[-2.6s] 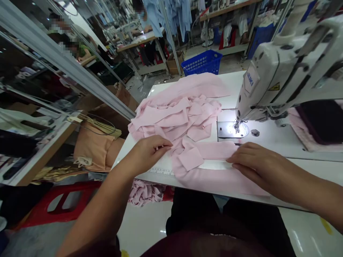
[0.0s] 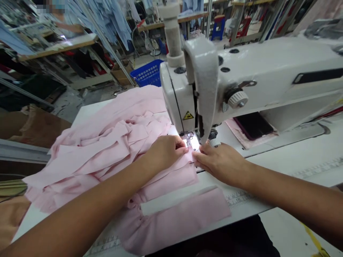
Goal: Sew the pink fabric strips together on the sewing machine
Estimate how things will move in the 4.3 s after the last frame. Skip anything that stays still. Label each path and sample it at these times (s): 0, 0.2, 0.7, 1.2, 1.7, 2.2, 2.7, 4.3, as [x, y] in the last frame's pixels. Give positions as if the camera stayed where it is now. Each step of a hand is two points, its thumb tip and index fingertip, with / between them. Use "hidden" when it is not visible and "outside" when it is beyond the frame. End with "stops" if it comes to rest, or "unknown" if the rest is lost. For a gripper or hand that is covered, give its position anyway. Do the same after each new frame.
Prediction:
pink fabric strip: [182, 161] [181, 158] [181, 159] [182, 156] [187, 151] [189, 151] [183, 147] outside
left hand: [187, 148]/[184, 153] [187, 146]/[182, 150] [186, 146]/[176, 152] unknown
right hand: [197, 160]/[199, 158] [196, 158]/[199, 157] [199, 157]/[197, 157] [199, 156]/[196, 156] [209, 154]/[195, 153] [215, 159]/[198, 160] [210, 153]/[194, 154] [222, 229]/[212, 224]

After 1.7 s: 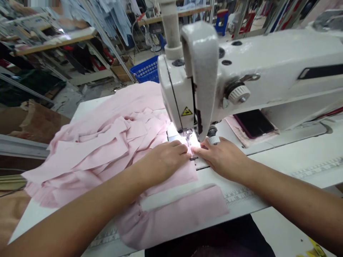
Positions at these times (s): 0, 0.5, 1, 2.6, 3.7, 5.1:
pink fabric strip: [186, 148] [188, 149] [182, 144] outside [85, 158] hidden
pink fabric strip: [137, 230] [137, 230] [137, 230] [137, 230] [154, 229] [181, 194]
left hand: [184, 156]/[189, 158] [187, 159]/[190, 160] [180, 147]/[184, 152] outside/[6, 145] [182, 177]/[185, 181] [186, 191]/[182, 167]
right hand: [208, 152]/[194, 151] [214, 157]/[197, 158] [209, 151]/[193, 151] [219, 227]/[209, 221] [230, 220]/[223, 227] [197, 173]/[194, 154]

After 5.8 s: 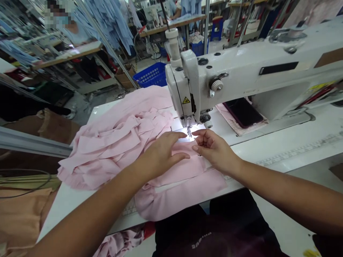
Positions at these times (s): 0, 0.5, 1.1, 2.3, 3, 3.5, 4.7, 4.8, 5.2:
left hand: [187, 152]/[186, 138] [184, 145]/[182, 154] [189, 149]/[185, 148] [188, 141]/[187, 146] [185, 141]/[186, 146] [180, 142]/[178, 148] [189, 140]/[186, 142] [188, 139]/[186, 141] [187, 134]/[183, 138]
right hand: [194, 148]/[193, 135] [194, 147]/[192, 137] [196, 143]/[196, 135] [195, 146]/[193, 133] [194, 149]/[192, 137] [194, 153]/[190, 140] [197, 146]/[192, 153] [198, 147]/[193, 154] [200, 141]/[194, 148]

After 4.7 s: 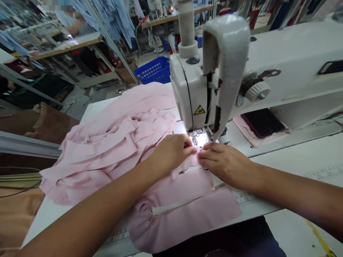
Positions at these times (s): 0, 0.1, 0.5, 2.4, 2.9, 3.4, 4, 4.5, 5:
pink fabric strip: [186, 161] [186, 161] [186, 156] hidden hidden [188, 159] [195, 147] [194, 151] [195, 152]
left hand: [194, 149]/[191, 152] [194, 149]/[191, 151] [192, 142]/[188, 146] unknown
right hand: [205, 160]/[198, 167] [206, 161]/[199, 168] [209, 153]/[201, 160] unknown

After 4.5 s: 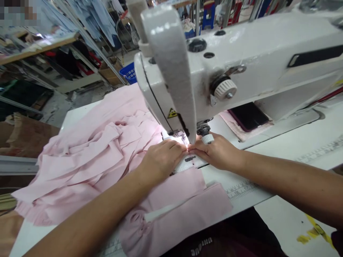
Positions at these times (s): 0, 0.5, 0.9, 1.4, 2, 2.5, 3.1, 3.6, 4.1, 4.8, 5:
pink fabric strip: [184, 151] [186, 152] [185, 151] [183, 149] [181, 145] [0, 204] [56, 182] hidden hidden hidden hidden
pink fabric strip: [136, 234] [136, 234] [136, 234] [136, 234] [136, 234] [136, 234] [155, 229] [155, 231] [174, 202] [171, 203] [170, 202]
left hand: [186, 149]/[183, 151] [181, 161]/[185, 161] [178, 155]/[185, 154] [174, 147]/[179, 149] [174, 145]/[176, 145] unknown
right hand: [187, 149]/[191, 154] [196, 157]/[195, 162] [193, 156]/[190, 155] [189, 151]/[187, 148] [191, 153]/[190, 154] [198, 160]/[193, 159] [226, 231]/[214, 223] [226, 222]/[224, 236] [188, 177]/[181, 152] [191, 179]/[187, 155] [191, 180]/[186, 157]

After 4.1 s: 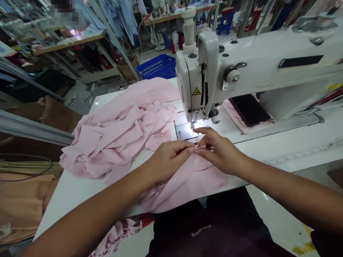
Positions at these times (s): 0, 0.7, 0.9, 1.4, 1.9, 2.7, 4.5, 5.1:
pink fabric strip: [180, 175] [176, 176] [175, 175] [176, 171] [171, 158] [174, 160] [174, 152] [164, 174]
left hand: [195, 151]/[199, 153] [196, 151]/[194, 148] [194, 147]/[195, 150] [191, 144]/[193, 147] [185, 137]/[182, 143] [191, 136]/[188, 141] [190, 126]/[186, 126] [191, 136]/[190, 142]
right hand: [196, 149]/[191, 131] [198, 150]/[196, 134] [198, 150]/[195, 135] [197, 147]/[197, 135] [193, 145]/[193, 130] [199, 148]/[197, 148] [197, 145]/[198, 140] [205, 140]/[196, 139]

